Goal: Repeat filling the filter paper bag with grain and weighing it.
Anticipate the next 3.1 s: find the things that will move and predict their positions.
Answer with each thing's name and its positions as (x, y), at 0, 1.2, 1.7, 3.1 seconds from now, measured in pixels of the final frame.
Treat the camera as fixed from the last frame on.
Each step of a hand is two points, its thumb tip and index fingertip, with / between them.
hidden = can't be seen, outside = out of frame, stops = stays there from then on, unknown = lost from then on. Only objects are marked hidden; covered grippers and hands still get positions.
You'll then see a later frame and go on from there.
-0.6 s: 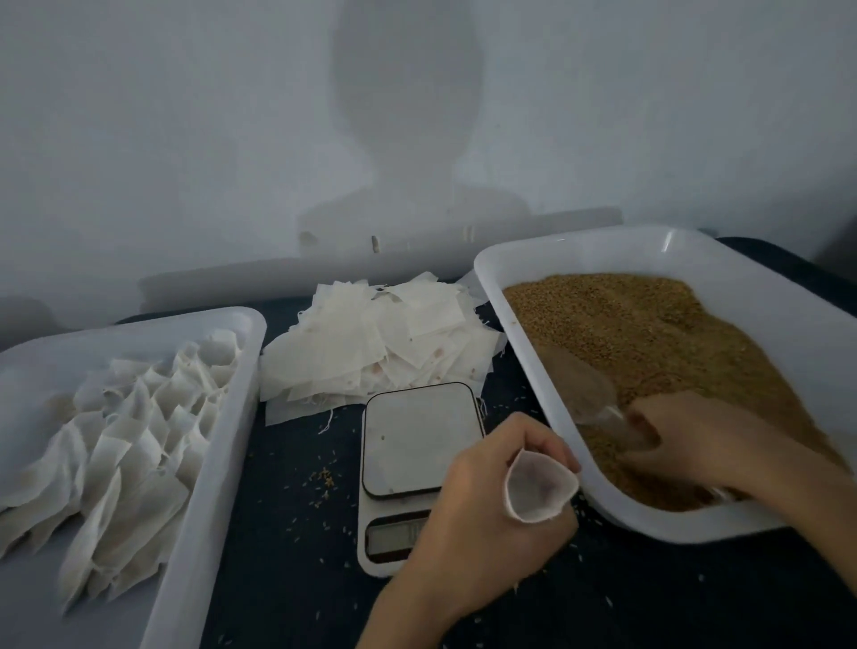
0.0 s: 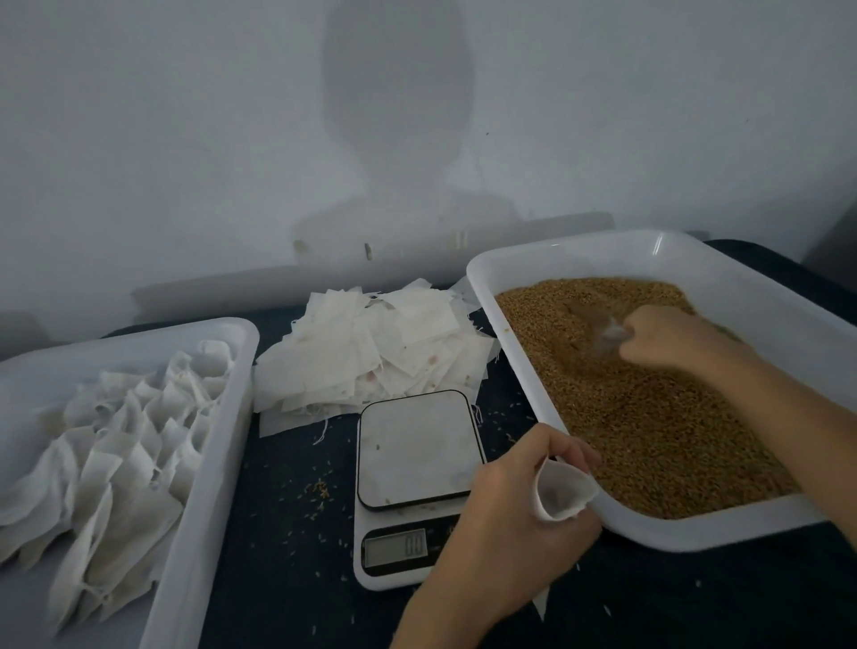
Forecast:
clear plastic scoop: (599, 335) (495, 387) (495, 387) (514, 377)
white filter paper bag: (562, 498) (430, 444) (436, 451) (443, 450)
left hand: (590, 505)/(594, 475) (437, 452)/(420, 407) (446, 460)/(430, 414) (452, 450)/(436, 406)
right hand: (621, 346)/(631, 358) (578, 376)/(511, 349) (555, 383)/(496, 365) (574, 358)/(518, 342)

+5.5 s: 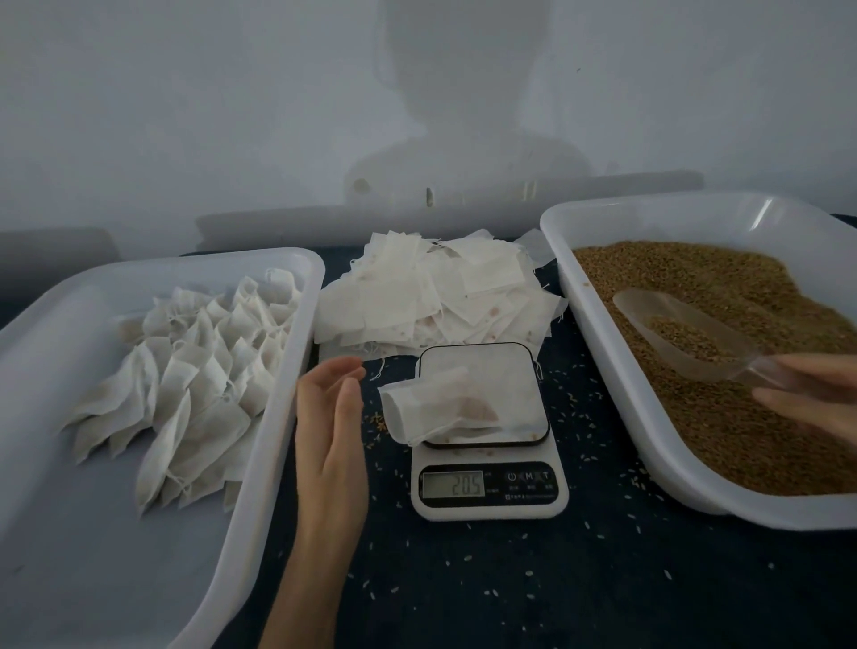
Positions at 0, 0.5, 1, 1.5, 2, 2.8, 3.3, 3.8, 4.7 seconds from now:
clear plastic scoop: hidden hidden hidden hidden hidden (608, 298) (610, 300) (700, 293) (686, 306)
white filter paper bag: (439, 405) (439, 405) (439, 405) (439, 405) (454, 397) (499, 370) (496, 370) (528, 373) (528, 373)

